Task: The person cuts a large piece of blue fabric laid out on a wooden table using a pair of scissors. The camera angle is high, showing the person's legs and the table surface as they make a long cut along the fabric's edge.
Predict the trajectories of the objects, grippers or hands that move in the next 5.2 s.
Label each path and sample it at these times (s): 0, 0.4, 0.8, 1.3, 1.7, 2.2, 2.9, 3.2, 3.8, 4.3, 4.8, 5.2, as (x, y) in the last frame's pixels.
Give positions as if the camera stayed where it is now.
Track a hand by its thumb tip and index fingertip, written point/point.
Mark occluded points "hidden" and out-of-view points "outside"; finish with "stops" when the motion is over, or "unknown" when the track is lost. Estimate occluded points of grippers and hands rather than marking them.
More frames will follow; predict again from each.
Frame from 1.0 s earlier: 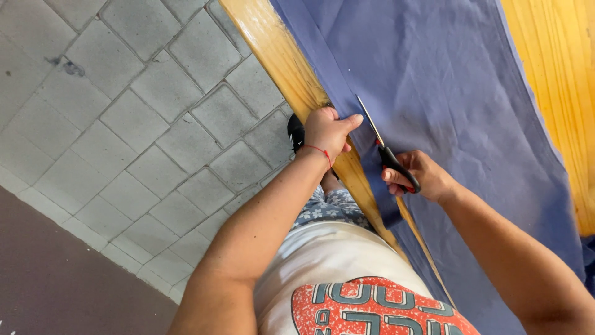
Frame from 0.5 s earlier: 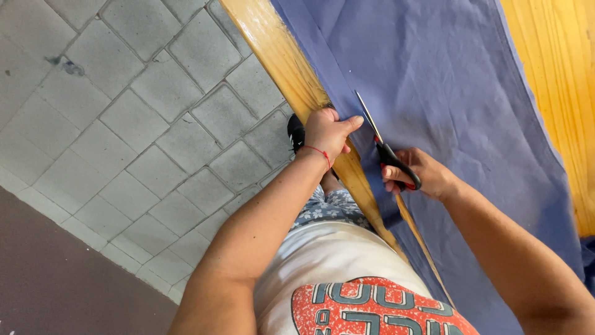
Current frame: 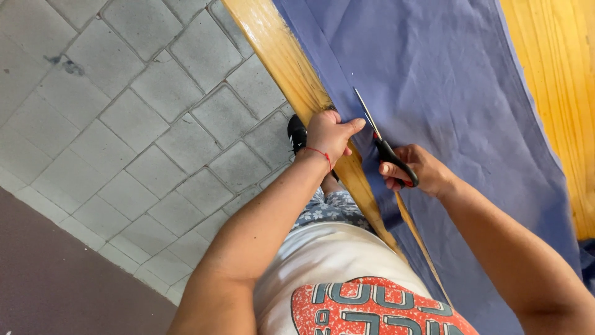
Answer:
black and red scissors: (380, 143) (380, 144) (380, 139) (377, 132) (376, 132) (375, 130) (370, 117) (371, 118) (366, 106) (364, 103) (366, 104) (362, 91)
left hand: (361, 121)/(348, 125) (355, 108)/(345, 116) (348, 99)/(334, 99) (349, 100)/(335, 101) (348, 99)/(336, 100) (343, 81)/(332, 84) (343, 82)/(331, 86) (343, 81)/(333, 87) (345, 83)/(336, 89) (342, 82)/(336, 89) (331, 54)/(321, 61) (332, 55)/(320, 61)
right hand: (376, 169)/(385, 176) (376, 172)/(388, 178) (373, 166)/(382, 172) (370, 157)/(380, 165) (370, 158)/(382, 166) (371, 158)/(381, 164) (363, 144)/(374, 153) (366, 145)/(378, 152) (362, 131)/(372, 141) (361, 129)/(371, 140) (361, 132)/(374, 140) (358, 116)/(369, 128)

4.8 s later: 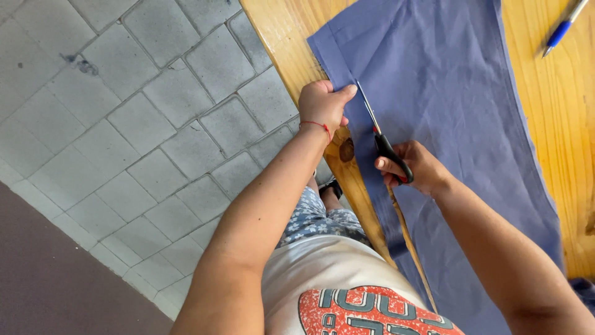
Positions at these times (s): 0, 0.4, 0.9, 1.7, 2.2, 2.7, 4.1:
black and red scissors: (379, 138) (378, 126) (378, 125) (373, 110) (373, 110) (372, 108) (361, 80)
left hand: (351, 90)/(340, 94) (352, 91)/(339, 94) (353, 89)/(341, 94) (355, 90)/(345, 94) (342, 66)/(337, 73) stops
right hand: (373, 163)/(385, 172) (373, 149)/(381, 160) (372, 149)/(381, 158) (368, 135)/(375, 146) (366, 136)/(377, 145) (366, 134)/(377, 144) (357, 102)/(367, 120)

